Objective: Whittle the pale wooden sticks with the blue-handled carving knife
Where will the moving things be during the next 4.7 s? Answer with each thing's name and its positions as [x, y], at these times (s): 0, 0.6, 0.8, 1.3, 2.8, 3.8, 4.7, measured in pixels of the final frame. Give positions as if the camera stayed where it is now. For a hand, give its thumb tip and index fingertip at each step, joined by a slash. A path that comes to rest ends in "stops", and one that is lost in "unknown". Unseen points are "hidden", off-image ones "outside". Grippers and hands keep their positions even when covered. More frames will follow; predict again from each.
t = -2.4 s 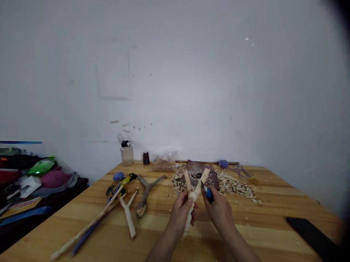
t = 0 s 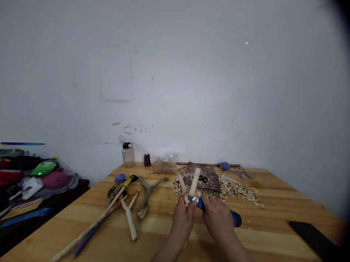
right hand: [209, 204]/[204, 202] [207, 203]/[203, 200] [208, 203]/[203, 201] [209, 203]/[204, 201] [199, 200]/[201, 204] [209, 204]/[203, 200] [209, 204]/[202, 200]

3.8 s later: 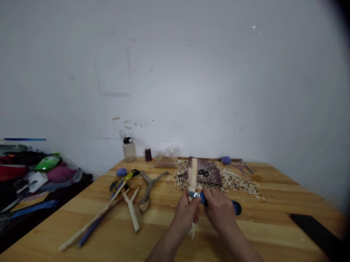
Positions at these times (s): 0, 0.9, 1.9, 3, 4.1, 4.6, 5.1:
blue-handled carving knife: [205, 199] [206, 199] [206, 199] [206, 198] [206, 198] [206, 199] [211, 193]

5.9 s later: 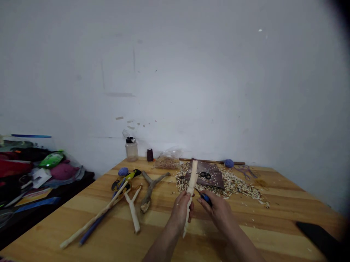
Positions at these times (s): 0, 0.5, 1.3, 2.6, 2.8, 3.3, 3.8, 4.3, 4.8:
pale Y-shaped stick with carved handle: [190, 192] [192, 193] hidden [196, 194] [199, 197] [200, 197] [194, 194] [188, 191] [187, 190]
blue-handled carving knife: [207, 199] [206, 199] [202, 201] [213, 198] [216, 198] [216, 199] [216, 195] [214, 195] [208, 198]
right hand: [200, 198]/[200, 196] [204, 198]/[204, 199] [201, 198]/[203, 201] [201, 192]/[203, 196] [204, 191]/[204, 193] [204, 194]/[203, 193] [205, 193]/[204, 189] [209, 188]/[208, 189] [202, 195]/[201, 195]

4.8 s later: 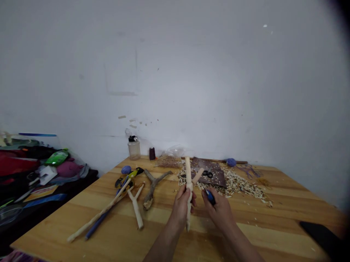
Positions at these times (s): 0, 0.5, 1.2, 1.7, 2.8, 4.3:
left hand: [191, 190]/[193, 190] [202, 199]/[197, 190] [203, 196]/[198, 196] [203, 197]/[200, 196] [203, 198]/[200, 197] [197, 194]/[196, 192]
right hand: [204, 194]/[204, 194] [209, 202]/[206, 200] [208, 200]/[207, 200] [211, 200]/[208, 198] [214, 199]/[207, 196] [210, 197]/[207, 196]

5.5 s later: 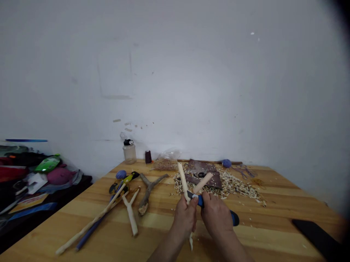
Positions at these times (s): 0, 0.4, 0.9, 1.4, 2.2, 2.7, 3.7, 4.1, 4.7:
pale Y-shaped stick with carved handle: [189, 197] [189, 196] [186, 192] [183, 193] [188, 200] [210, 197] [191, 186] [191, 184] [194, 187]
blue-handled carving knife: [202, 202] [201, 203] [210, 197] [208, 200] [215, 197] [229, 193] [212, 207] [206, 198] [206, 197]
left hand: [197, 196]/[194, 202] [194, 196]/[192, 199] [188, 194]/[184, 183] [187, 190]/[182, 186] [186, 191]/[194, 195] [179, 189]/[176, 180] [187, 198]/[192, 198] [193, 196]/[194, 197] [191, 195]/[197, 202]
right hand: [209, 202]/[204, 202] [201, 205]/[199, 206] [203, 194]/[204, 199] [202, 197]/[202, 199] [206, 190]/[207, 201] [217, 187]/[219, 193] [206, 191]/[206, 199] [201, 197]/[200, 201] [201, 195]/[196, 189]

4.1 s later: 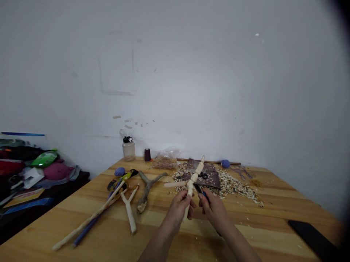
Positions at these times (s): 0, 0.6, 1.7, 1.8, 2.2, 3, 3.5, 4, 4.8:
pale Y-shaped stick with carved handle: [191, 183] [194, 186] [195, 184] [195, 183] [193, 183] [194, 184] [193, 185] [196, 185] [197, 186]
left hand: [192, 195]/[193, 197] [191, 194]/[196, 201] [196, 195]/[196, 201] [196, 195]/[195, 201] [194, 195]/[195, 200] [193, 194]/[194, 202] [194, 195]/[195, 203] [197, 199]/[196, 205] [195, 204]/[195, 205]
right hand: [200, 196]/[199, 200] [201, 195]/[196, 188] [199, 195]/[195, 190] [200, 195]/[194, 191] [199, 195]/[194, 192] [199, 196]/[194, 192] [199, 195]/[194, 189] [200, 196]/[195, 198] [200, 197]/[196, 199]

